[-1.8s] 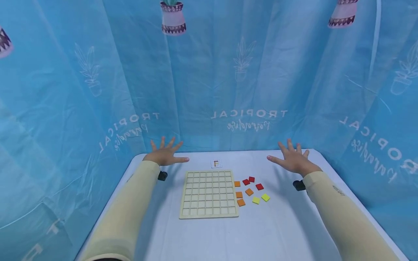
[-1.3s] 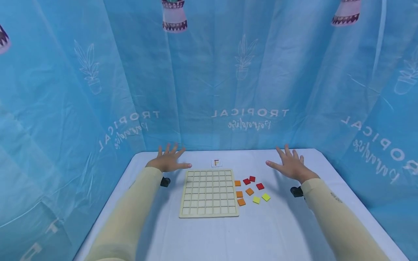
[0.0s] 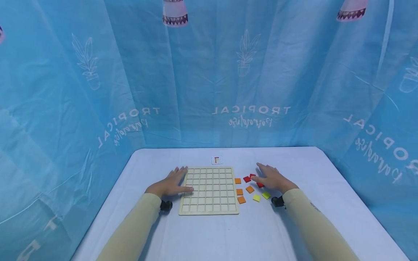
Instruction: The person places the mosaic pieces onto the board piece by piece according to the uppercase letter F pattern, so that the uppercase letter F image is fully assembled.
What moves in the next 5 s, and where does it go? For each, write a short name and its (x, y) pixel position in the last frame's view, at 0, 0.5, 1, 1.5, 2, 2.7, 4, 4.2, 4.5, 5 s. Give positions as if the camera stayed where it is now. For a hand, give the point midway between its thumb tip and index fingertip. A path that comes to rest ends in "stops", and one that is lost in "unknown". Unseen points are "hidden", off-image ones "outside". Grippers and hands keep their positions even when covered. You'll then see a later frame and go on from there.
red square tile: (247, 179) (247, 179) (247, 178) (246, 177) (242, 173) (228, 171) (205, 175) stops
left hand: (186, 177) (185, 183) (185, 184) stops
right hand: (249, 171) (243, 175) (240, 178) (239, 176) (234, 173) (221, 171) (199, 174) stops

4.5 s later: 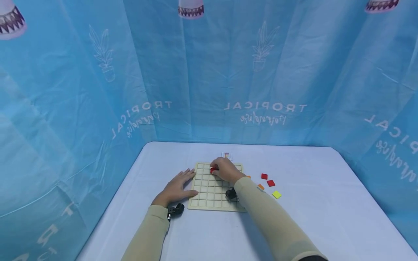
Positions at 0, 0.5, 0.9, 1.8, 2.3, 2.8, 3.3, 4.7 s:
right hand: (207, 169) (206, 170) (206, 170) (232, 162) (256, 166) (264, 168) (262, 171) (256, 175)

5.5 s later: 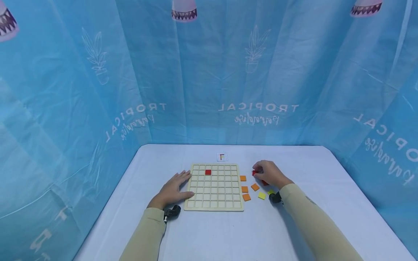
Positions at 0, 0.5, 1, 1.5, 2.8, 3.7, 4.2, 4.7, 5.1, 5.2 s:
red square tile: (255, 173) (250, 169) (243, 169) (235, 168) (216, 172) stops
right hand: (248, 173) (243, 169) (236, 169) (228, 168) (210, 171) (208, 171) (220, 168) (241, 169) (253, 175) (254, 176)

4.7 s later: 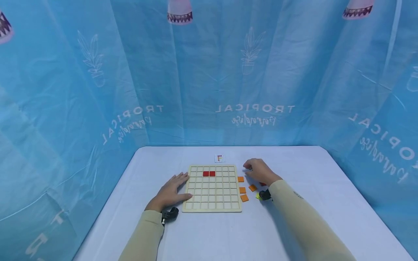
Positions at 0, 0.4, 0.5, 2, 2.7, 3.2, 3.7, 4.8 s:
red square tile: (263, 184) (263, 184) (263, 184) (252, 174) (242, 171) (229, 170) (221, 173) (219, 173)
right hand: (239, 170) (251, 176) (252, 176) (245, 174) (236, 170) (222, 169) (214, 173) (212, 173)

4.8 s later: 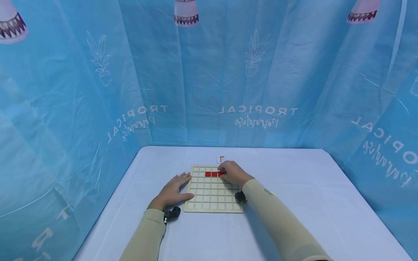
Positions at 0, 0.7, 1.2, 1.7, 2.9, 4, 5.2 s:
orange square tile: (243, 181) (243, 181) (243, 181) (242, 179) (233, 174) (215, 175) (208, 179)
right hand: (214, 173) (239, 171) (244, 177) (236, 180) (226, 173) (210, 176) (201, 178)

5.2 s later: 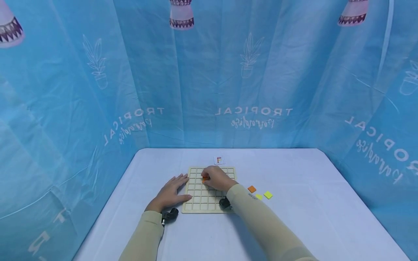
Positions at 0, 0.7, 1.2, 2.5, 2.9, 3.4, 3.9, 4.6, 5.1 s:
orange square tile: (252, 189) (252, 189) (252, 189) (252, 189) (251, 189) (251, 189) (249, 186) (236, 182) (225, 181)
right hand: (198, 179) (205, 178) (231, 174) (243, 185) (244, 189) (244, 189) (243, 186) (229, 181) (219, 180)

